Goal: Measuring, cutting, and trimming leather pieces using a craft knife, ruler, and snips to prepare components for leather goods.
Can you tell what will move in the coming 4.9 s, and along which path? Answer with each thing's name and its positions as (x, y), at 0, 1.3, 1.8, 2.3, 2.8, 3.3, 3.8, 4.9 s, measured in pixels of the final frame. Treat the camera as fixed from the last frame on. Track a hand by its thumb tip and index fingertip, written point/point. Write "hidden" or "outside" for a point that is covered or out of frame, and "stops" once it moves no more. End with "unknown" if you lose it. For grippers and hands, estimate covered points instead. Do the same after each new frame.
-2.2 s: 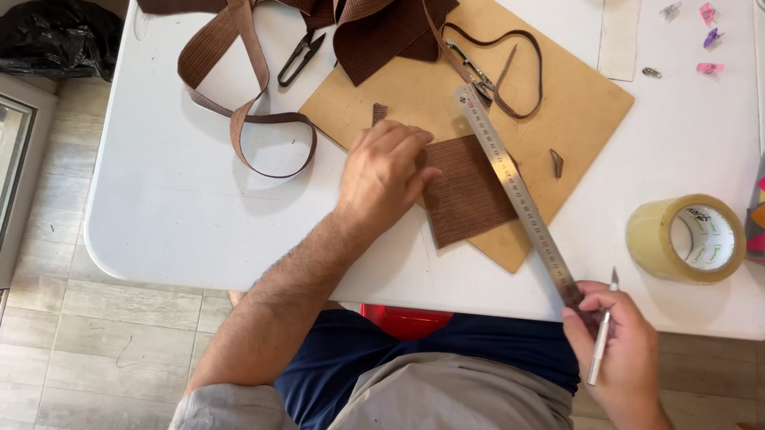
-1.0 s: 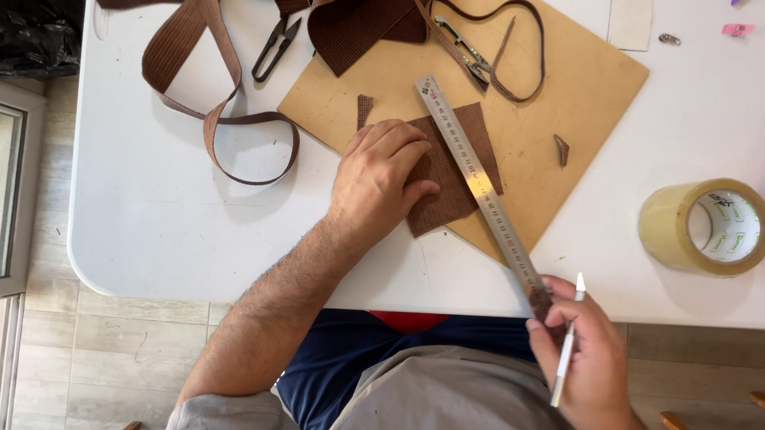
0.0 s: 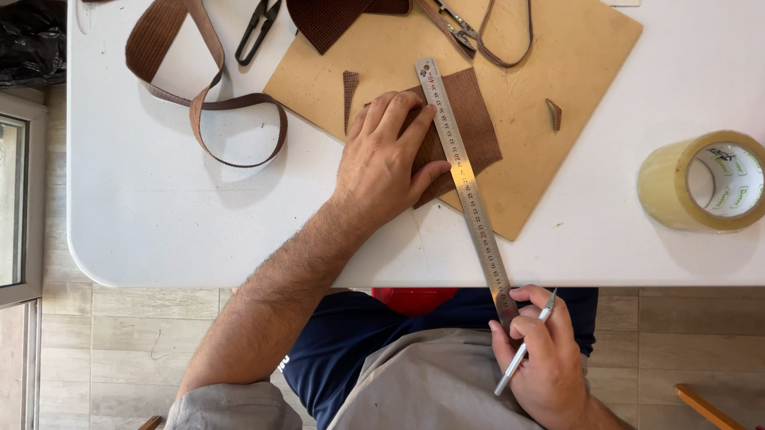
steel ruler: (467, 195) (472, 196) (471, 198) (470, 200) (468, 200) (466, 200) (470, 201) (480, 218)
silver craft knife: (526, 346) (548, 350) (541, 340) (535, 345) (529, 344) (528, 347) (530, 344) (588, 327)
right hand: (496, 324)/(519, 340) (502, 340)/(532, 328) (491, 326)/(531, 324) (498, 320)/(526, 333) (494, 319)/(521, 332) (491, 323)/(520, 336) (492, 319)/(520, 330) (569, 310)/(545, 284)

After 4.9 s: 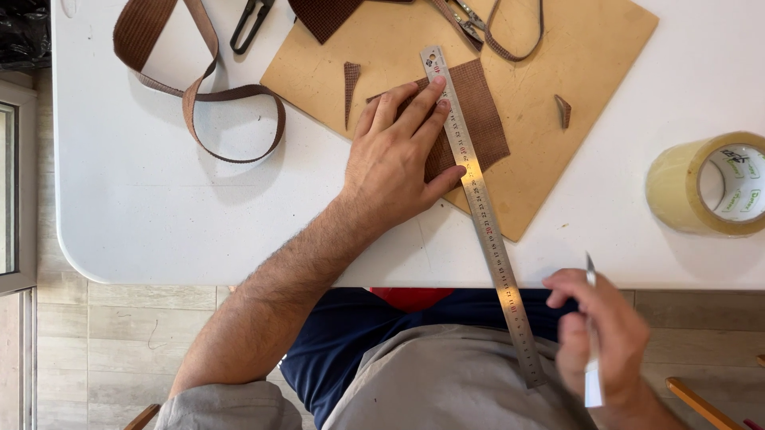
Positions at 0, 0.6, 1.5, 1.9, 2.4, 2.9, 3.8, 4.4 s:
steel ruler: (483, 217) (487, 218) (483, 207) (482, 204) (482, 200) (484, 198) (485, 203) (479, 197)
silver craft knife: (592, 332) (529, 85) (526, 55) (518, 60) (509, 66) (533, 109) (546, 208) (527, 54)
left hand: (463, 170)/(446, 99) (474, 173)/(446, 107) (475, 175)/(444, 103) (476, 175)/(444, 101) (478, 175)/(443, 106) (479, 170)/(440, 117) (481, 171)/(442, 106) (479, 171)/(443, 102)
right hand: (573, 315)/(548, 286) (502, 68)/(479, 70) (481, 54)/(472, 63) (474, 57)/(466, 66) (466, 60)/(463, 70) (487, 101)/(479, 111) (503, 178)/(500, 185) (492, 43)/(488, 71)

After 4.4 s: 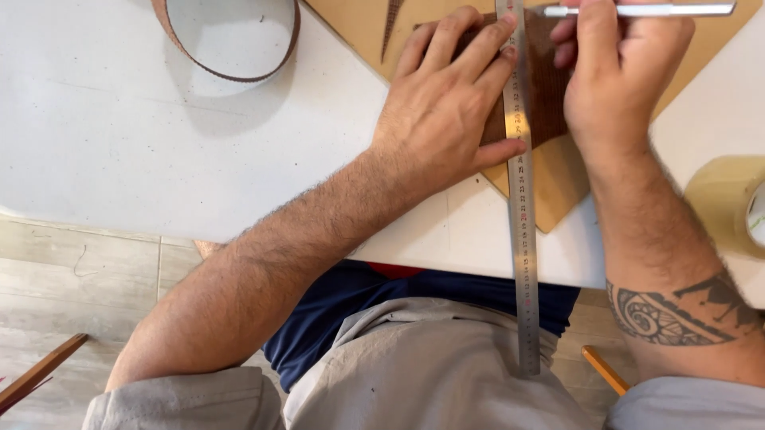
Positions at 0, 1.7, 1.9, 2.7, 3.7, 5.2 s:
steel ruler: (520, 179) (522, 188) (520, 184) (521, 183) (528, 184) (527, 165)
silver craft knife: (636, 11) (664, 75) (651, 79) (605, 96) (656, 82) (636, 48)
right hand: outside/(574, 24) (629, 45)/(594, 60) unknown

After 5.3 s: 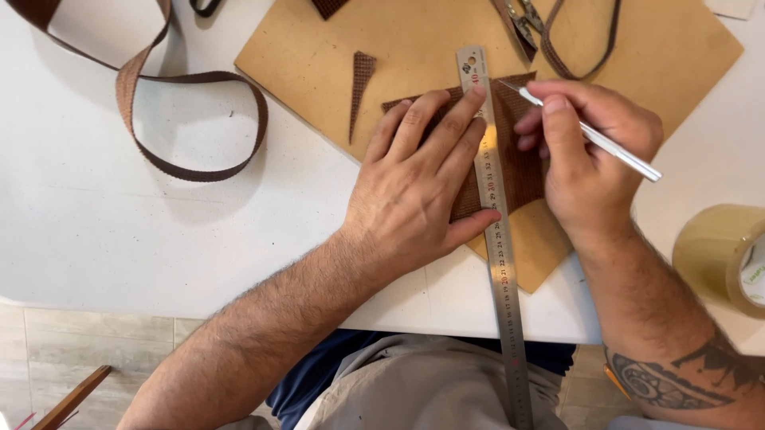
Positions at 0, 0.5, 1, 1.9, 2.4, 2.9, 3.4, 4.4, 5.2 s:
silver craft knife: (586, 131) (582, 128) (575, 122) (573, 138) (581, 183) (582, 228) (579, 272) (589, 165) (659, 154)
square brown leather piece: (472, 153) (471, 150) (468, 151) (468, 149) (468, 150) (468, 150) (468, 148) (455, 162) (449, 155)
short brown leather strip: hidden hidden hidden hidden hidden hidden hidden (520, 125) (534, 106)
right hand: (556, 89)/(531, 82) (544, 92)/(524, 91) (538, 84)/(514, 87) (533, 99)/(513, 107) (538, 140)/(521, 146) (539, 183)/(525, 185) (541, 226)/(526, 224) (529, 149)/(579, 156) (592, 99)/(625, 94)

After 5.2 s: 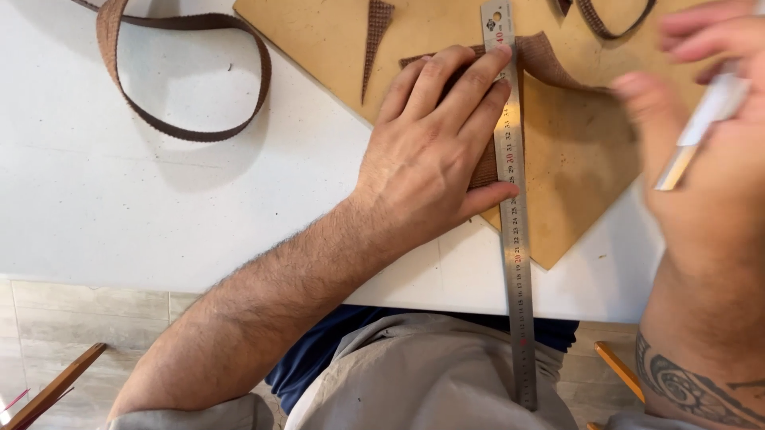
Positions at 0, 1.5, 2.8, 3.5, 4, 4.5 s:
silver craft knife: (703, 119) (642, 80) (636, 105) (619, 96) (620, 106) (602, 91)
short brown leather strip: (562, 69) (540, 113) (540, 113) (540, 113) (540, 113) (534, 109)
left hand: (509, 195)/(500, 86) (509, 203)/(508, 86) (507, 204)/(503, 88) (509, 203)/(506, 87) (505, 204)/(502, 89) (504, 210)/(499, 94)
right hand: (631, 59)/(670, 52) (563, 47)/(553, 48) (560, 73)/(549, 78) (544, 49)/(532, 49) (548, 56)/(537, 57) (521, 79)/(567, 43)

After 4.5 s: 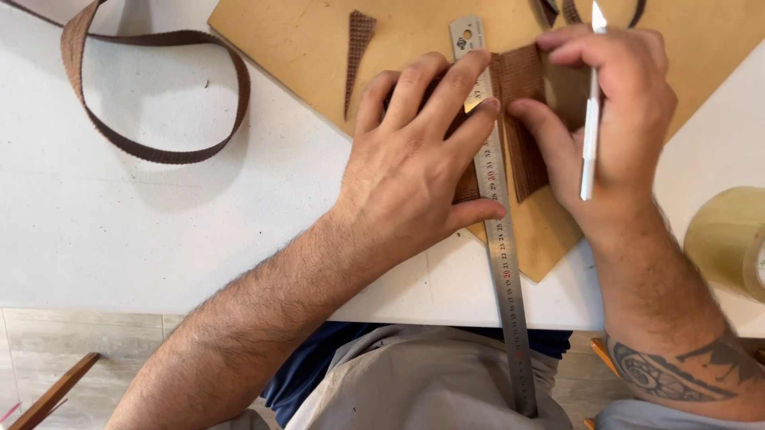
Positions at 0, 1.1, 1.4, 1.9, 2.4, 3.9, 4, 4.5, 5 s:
steel ruler: (497, 217) (466, 203) (481, 259) (584, 287) outside (720, 56) stops
silver craft knife: (593, 105) (729, 220) (507, 398) outside (700, 400) (620, 209) (617, 212) (629, 218) (618, 210)
square brown leather piece: (454, 134) (476, 46) (470, 71) (452, 84) (447, 105) (524, 75) stops
short brown leather strip: (525, 122) (564, 119) (564, 119) (564, 119) (538, 170) (491, 170) stops
left hand: (496, 224)/(488, 109) (433, 122)/(463, 86) (453, 191)/(464, 164) (436, 229)/(429, 203) (486, 261)/(505, 211) (489, 186)/(525, 125) stops
right hand: (510, 93)/(556, 57) (688, 151)/(695, 169) (456, 370)/(512, 349) (587, 391)/outside (701, 334)/(741, 376) (548, 165)/(540, 169) (546, 164)/(536, 169) (552, 176)/(550, 187) (546, 167)/(539, 170)

